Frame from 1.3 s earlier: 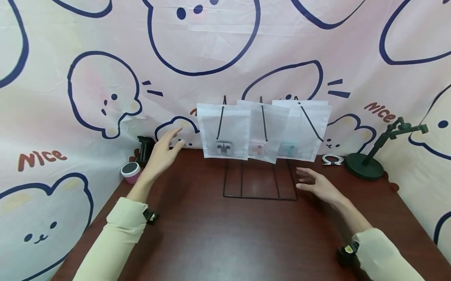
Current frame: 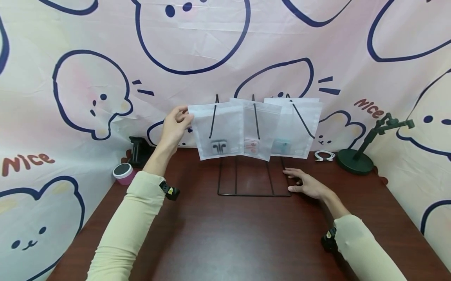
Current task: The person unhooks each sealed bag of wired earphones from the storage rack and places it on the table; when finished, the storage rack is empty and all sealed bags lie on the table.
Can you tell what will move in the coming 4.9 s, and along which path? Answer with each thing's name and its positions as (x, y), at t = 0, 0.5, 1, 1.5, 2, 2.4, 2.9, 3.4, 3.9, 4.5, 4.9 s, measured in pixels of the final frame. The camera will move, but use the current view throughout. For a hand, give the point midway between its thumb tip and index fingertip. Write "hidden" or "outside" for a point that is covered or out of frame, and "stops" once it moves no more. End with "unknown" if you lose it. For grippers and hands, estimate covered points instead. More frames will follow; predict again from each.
white sealed bag with white earphones: (218, 131) (217, 133) (214, 145) (215, 161) (213, 169) (197, 175) (193, 175) (195, 174) (201, 175) (205, 177) (209, 177)
left hand: (187, 111) (190, 116) (186, 126) (179, 142) (169, 148) (154, 155) (151, 154) (160, 151) (170, 151) (175, 156) (176, 156)

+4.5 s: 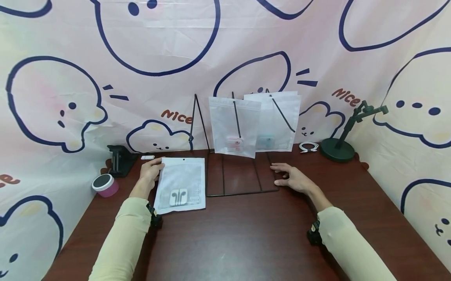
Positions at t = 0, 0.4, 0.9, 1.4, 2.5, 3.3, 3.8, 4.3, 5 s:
white sealed bag with white earphones: (181, 183) (183, 185) (188, 191) stops
white sealed bag with pink earphones: (235, 127) (235, 127) (235, 127) (235, 127) (235, 127) (235, 135) (235, 145) (234, 151) (237, 164)
left hand: (158, 161) (160, 160) (158, 157) (163, 144) (203, 107) (211, 111) (211, 119) (210, 128) (211, 140)

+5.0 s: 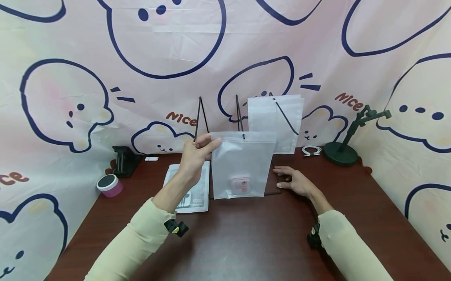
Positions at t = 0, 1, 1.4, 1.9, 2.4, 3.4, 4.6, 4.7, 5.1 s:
white sealed bag with pink earphones: (242, 165) (225, 181) (197, 189) (156, 193) (125, 195) hidden (143, 197) stops
left hand: (216, 141) (198, 152) (170, 160) (130, 163) (96, 164) unknown

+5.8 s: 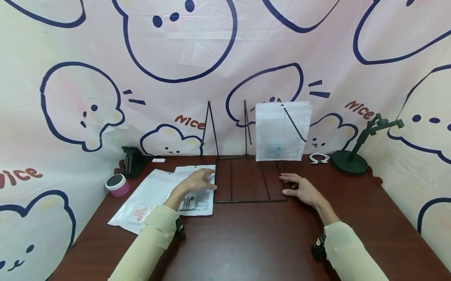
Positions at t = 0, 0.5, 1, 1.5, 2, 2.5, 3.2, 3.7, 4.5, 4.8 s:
white sealed bag with mint green earphones: (282, 133) (282, 133) (282, 133) (282, 133) (282, 133) (282, 135) (288, 151) (297, 161) (312, 176) (320, 183)
right hand: (278, 183) (277, 183) (277, 183) (288, 167) (311, 132) (303, 119) (308, 129) (317, 138) (333, 149) (342, 153)

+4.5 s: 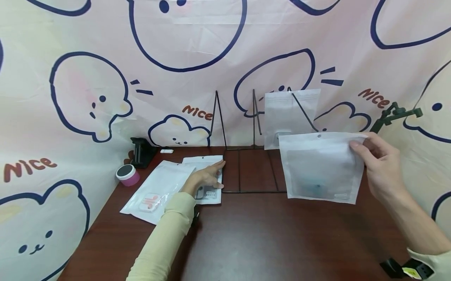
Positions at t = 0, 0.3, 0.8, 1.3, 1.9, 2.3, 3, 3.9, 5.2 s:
white sealed bag with mint green earphones: (323, 168) (331, 174) (336, 177) (331, 180) (326, 186) (325, 187) (324, 187) (328, 195) (328, 195)
white sealed bag with light blue earphones: (290, 116) (290, 116) (290, 116) (290, 116) (290, 116) (290, 116) (290, 116) (290, 116) (294, 131)
right hand: (346, 140) (355, 145) (360, 152) (354, 154) (345, 161) (341, 164) (334, 161) (326, 134) (312, 109)

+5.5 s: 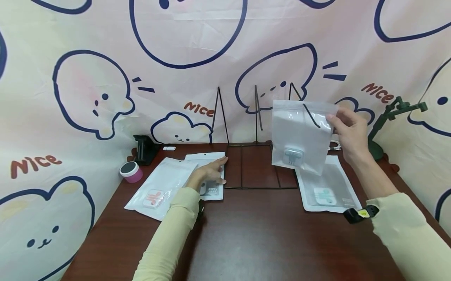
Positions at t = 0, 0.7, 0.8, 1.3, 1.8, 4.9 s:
white sealed bag with light blue earphones: (302, 137) (312, 150) (314, 152) (321, 159) (334, 164) (382, 193)
right hand: (323, 112) (335, 126) (337, 127) (345, 129) (360, 130) unknown

